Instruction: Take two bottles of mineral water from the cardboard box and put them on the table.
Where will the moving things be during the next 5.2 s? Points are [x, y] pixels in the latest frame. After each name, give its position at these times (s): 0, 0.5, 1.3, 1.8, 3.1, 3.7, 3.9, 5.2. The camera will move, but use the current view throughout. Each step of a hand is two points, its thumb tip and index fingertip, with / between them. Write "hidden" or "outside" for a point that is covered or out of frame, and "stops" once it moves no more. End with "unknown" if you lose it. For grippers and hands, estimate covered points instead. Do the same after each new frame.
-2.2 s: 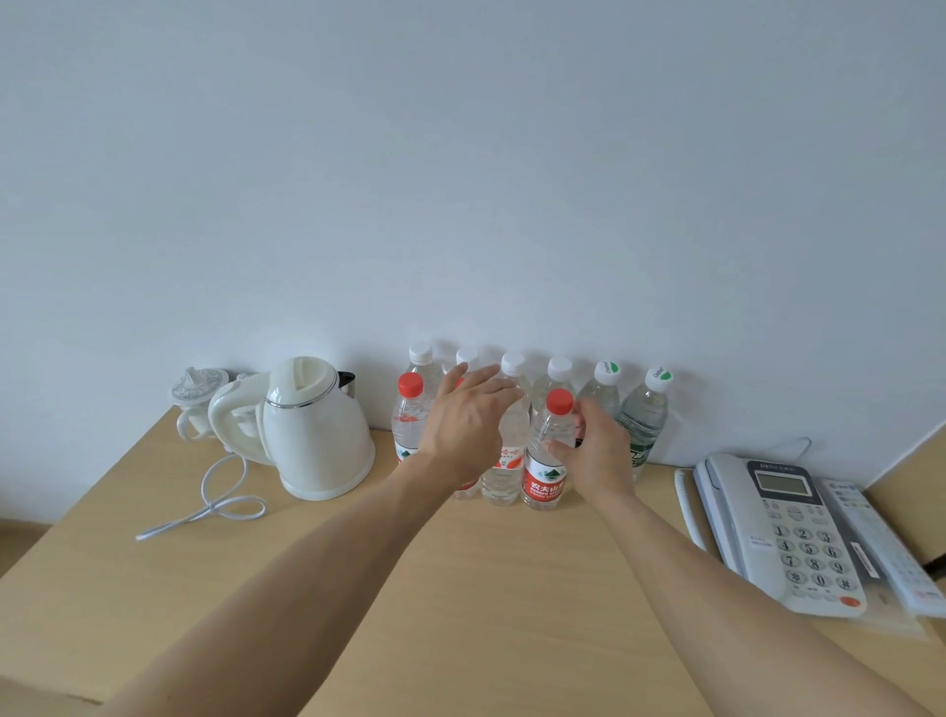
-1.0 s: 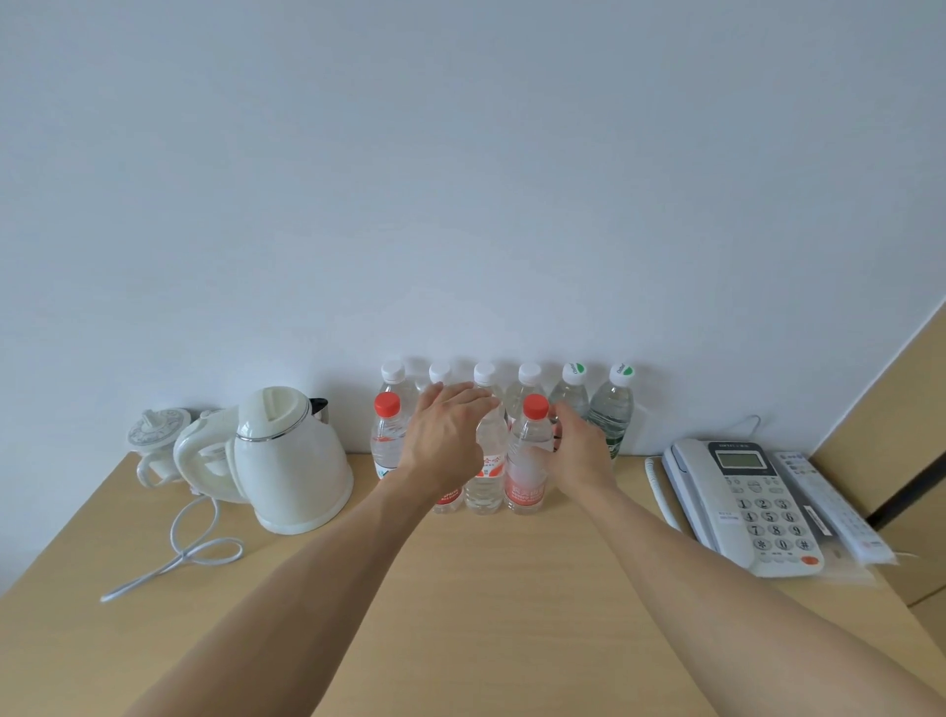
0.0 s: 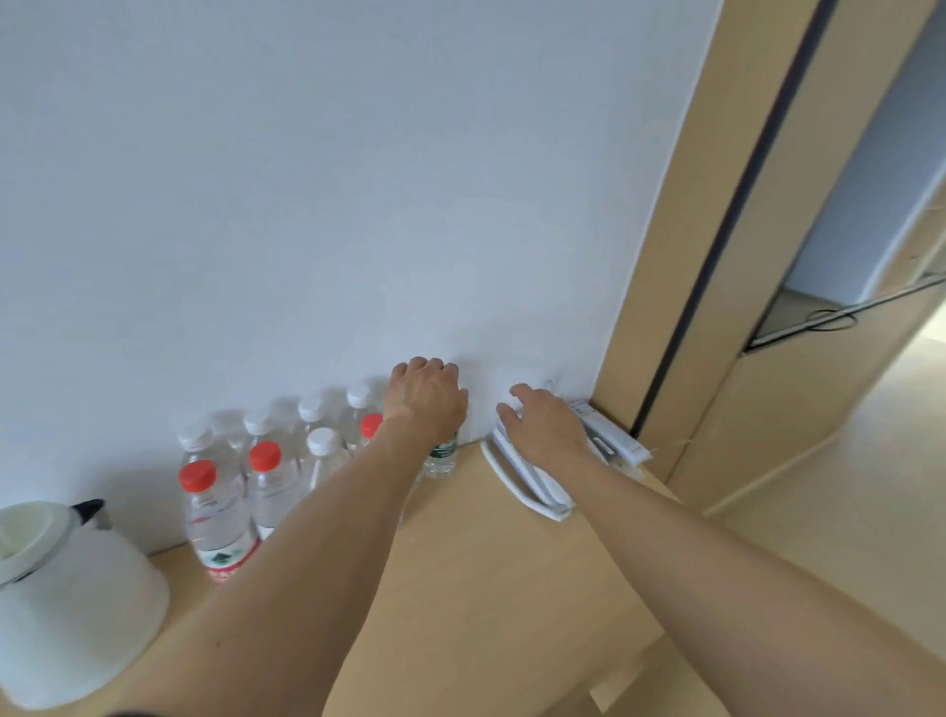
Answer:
left hand: [458, 383]/[447, 376] [685, 414]/[666, 405] outside outside outside outside outside outside
right hand: [503, 400]/[513, 394] [731, 445]/[735, 450] outside outside outside outside outside outside

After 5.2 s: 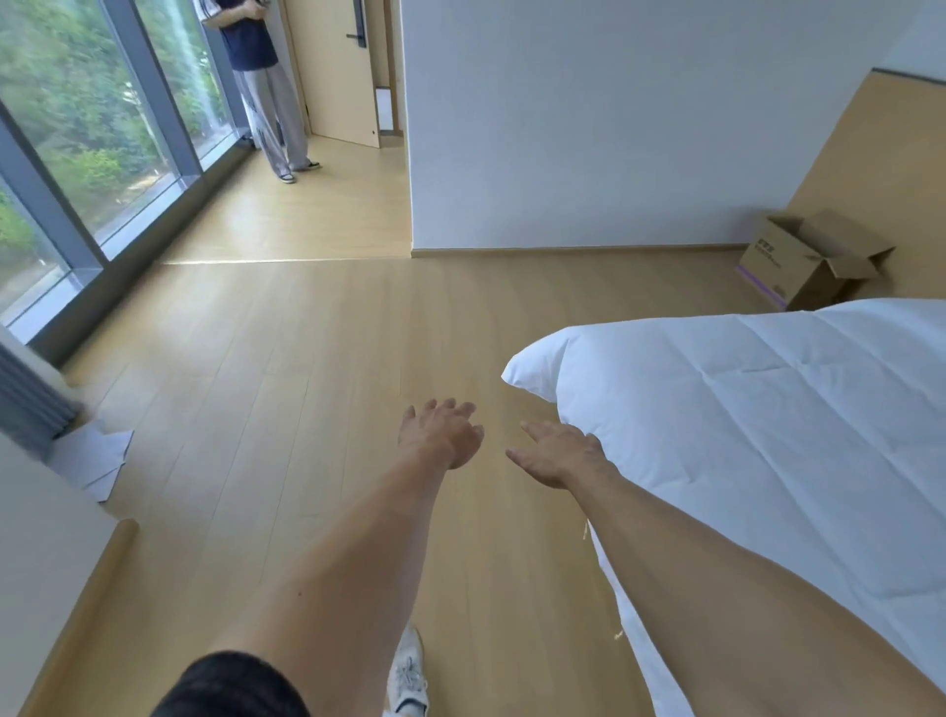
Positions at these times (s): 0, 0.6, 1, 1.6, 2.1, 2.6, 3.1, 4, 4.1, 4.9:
left hand: [478, 422]/[470, 402] [448, 295]/[446, 289] [451, 233]/[448, 230] [500, 197]/[500, 197] [535, 172]/[539, 174] [580, 165]/[586, 166] [633, 158]/[638, 160] [704, 149]/[710, 152] [711, 149]/[717, 153] [781, 150]/[786, 154]
right hand: [510, 446]/[526, 423] [469, 303]/[487, 301] [467, 247]/[480, 248] [511, 209]/[523, 215] [536, 176]/[550, 181] [588, 174]/[602, 180] [643, 165]/[657, 172] [711, 151]/[725, 156] [718, 152]/[731, 158] [788, 156]/[799, 163]

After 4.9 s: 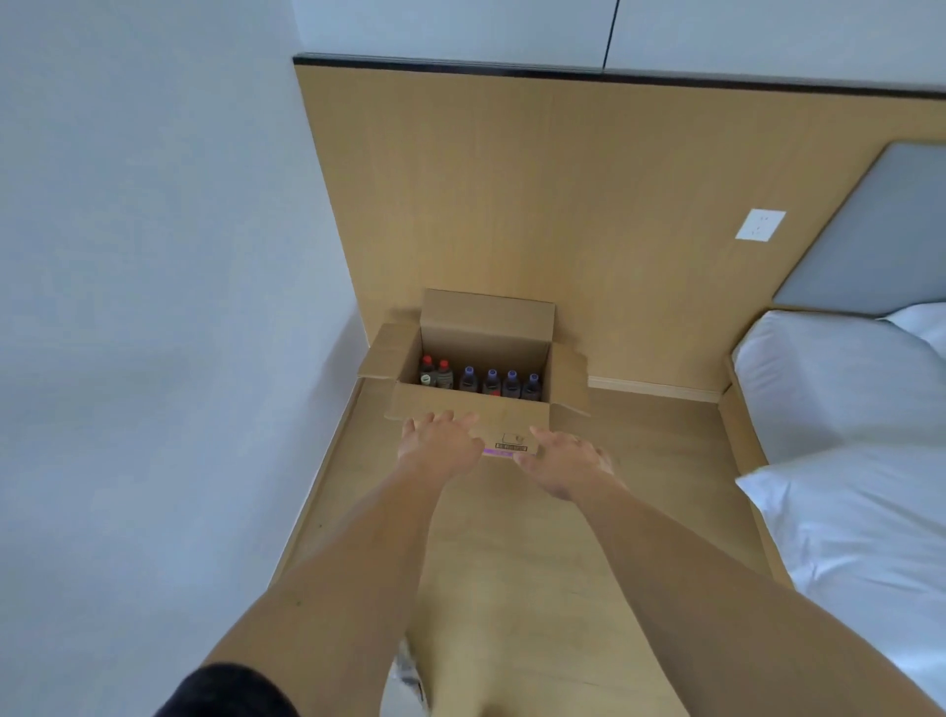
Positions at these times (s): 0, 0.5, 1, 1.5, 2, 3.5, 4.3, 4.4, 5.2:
red-capped water bottle: [427, 373] [427, 373] [427, 373] [427, 373] [427, 373] [427, 373] [427, 373] [420, 364] [452, 378]
red-capped water bottle: [445, 375] [445, 375] [445, 375] [445, 375] [445, 375] [451, 375] [464, 387] stops
left hand: [472, 438]/[471, 415] [449, 324]/[451, 316] [438, 290]/[439, 287] [450, 290]/[449, 291] [451, 344]/[450, 346] [453, 377]/[456, 380] [445, 374]/[450, 367] [435, 368]/[438, 362] [451, 373]/[452, 372]
right hand: [519, 452]/[535, 428] [482, 333]/[502, 325] [478, 301]/[493, 299] [483, 298]/[494, 299] [482, 350]/[492, 353] [491, 390]/[498, 391] [490, 391]/[497, 392] [486, 390]/[493, 390] [469, 392]/[477, 388]

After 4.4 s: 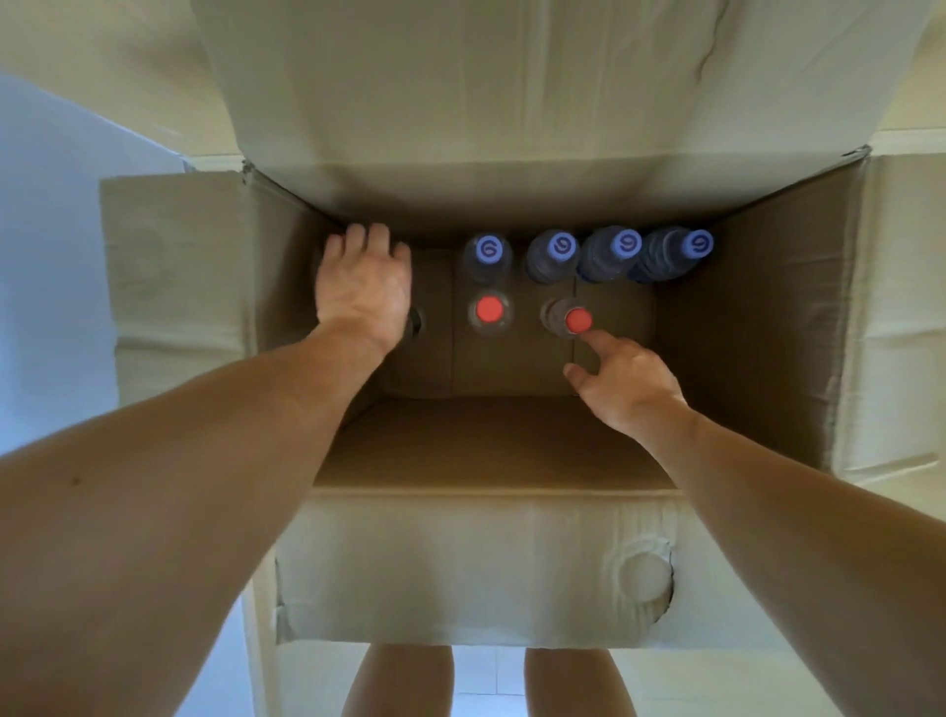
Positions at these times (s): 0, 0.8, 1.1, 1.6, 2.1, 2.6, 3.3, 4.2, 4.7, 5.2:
red-capped water bottle: [337, 260] [444, 276] [454, 287] [456, 286] [474, 281] [728, 168] hidden hidden hidden hidden
red-capped water bottle: [489, 310] [489, 310] [492, 316] [513, 330] [576, 330] outside hidden hidden hidden hidden
left hand: [388, 284]/[390, 245] [439, 280]/[442, 266] [456, 307]/[457, 259] [460, 312]/[453, 273] [503, 213]/[501, 213] outside unknown
right hand: [566, 359]/[581, 327] [508, 345]/[526, 302] [496, 346]/[505, 293] [502, 357]/[519, 310] [586, 314]/[573, 276] unknown

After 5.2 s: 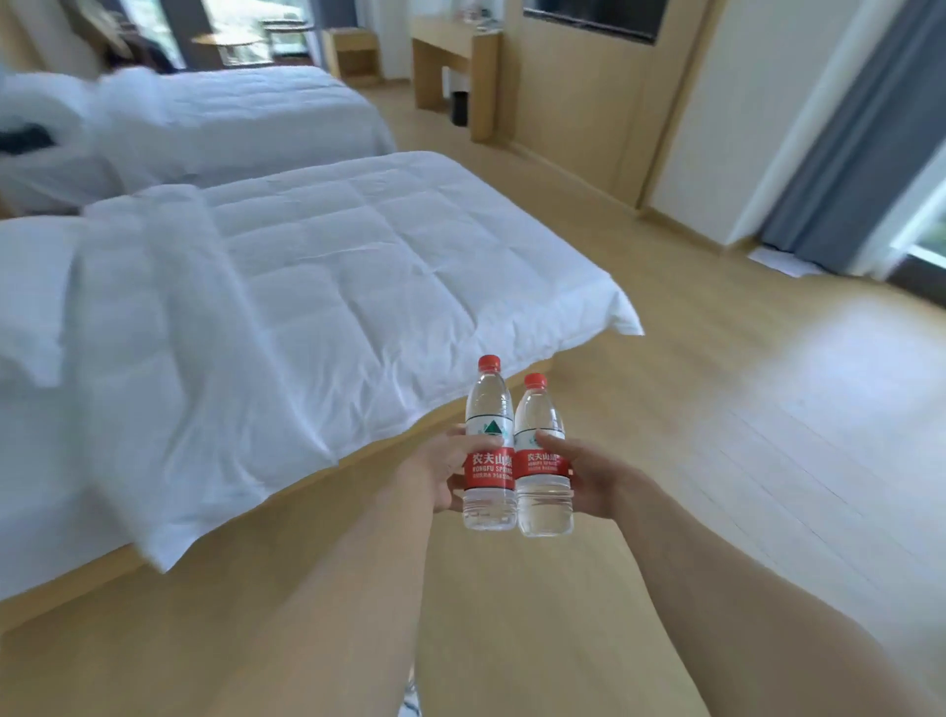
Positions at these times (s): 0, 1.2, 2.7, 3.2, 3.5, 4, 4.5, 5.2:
red-capped water bottle: [489, 446] [679, 288] [737, 160] [690, 139] [672, 125] [629, 115] [579, 88] [515, 66]
red-capped water bottle: [541, 458] [710, 306] [761, 163] [710, 142] [691, 125] [647, 113] [595, 86] [527, 66]
left hand: [508, 451]/[493, 439] [693, 284]/[682, 289] [746, 156]/[740, 160] [699, 135]/[687, 139] [681, 121]/[669, 127] [637, 110]/[627, 115] [585, 82]/[577, 89] [520, 61]/[512, 66]
right hand: [530, 442]/[520, 456] [709, 292]/[701, 304] [760, 153]/[758, 163] [709, 135]/[704, 148] [689, 121]/[686, 128] [644, 107]/[640, 116] [592, 80]/[591, 89] [524, 60]/[522, 68]

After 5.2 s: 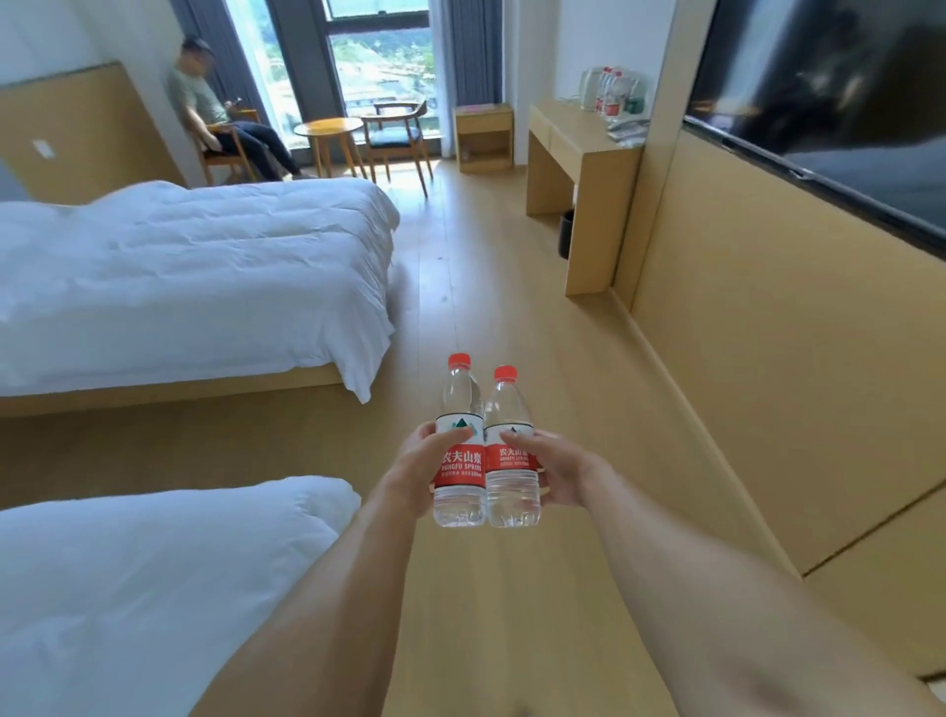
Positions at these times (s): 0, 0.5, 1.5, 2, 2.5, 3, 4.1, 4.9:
red-capped water bottle: [460, 444] [445, 332] [456, 212] [466, 183] [467, 148] [474, 141] [520, 110] [578, 100]
red-capped water bottle: [510, 449] [481, 334] [479, 215] [485, 185] [484, 150] [489, 143] [529, 110] [584, 103]
left hand: [475, 438]/[462, 431] [456, 327]/[447, 327] [463, 205]/[458, 213] [472, 176]/[467, 183] [472, 145]/[470, 147] [478, 138]/[476, 139] [522, 107]/[522, 110] [578, 97]/[581, 100]
right hand: [496, 437]/[498, 443] [467, 324]/[473, 335] [471, 206]/[473, 220] [479, 175]/[481, 189] [480, 142]/[482, 155] [485, 136]/[486, 147] [527, 104]/[528, 113] [582, 96]/[585, 105]

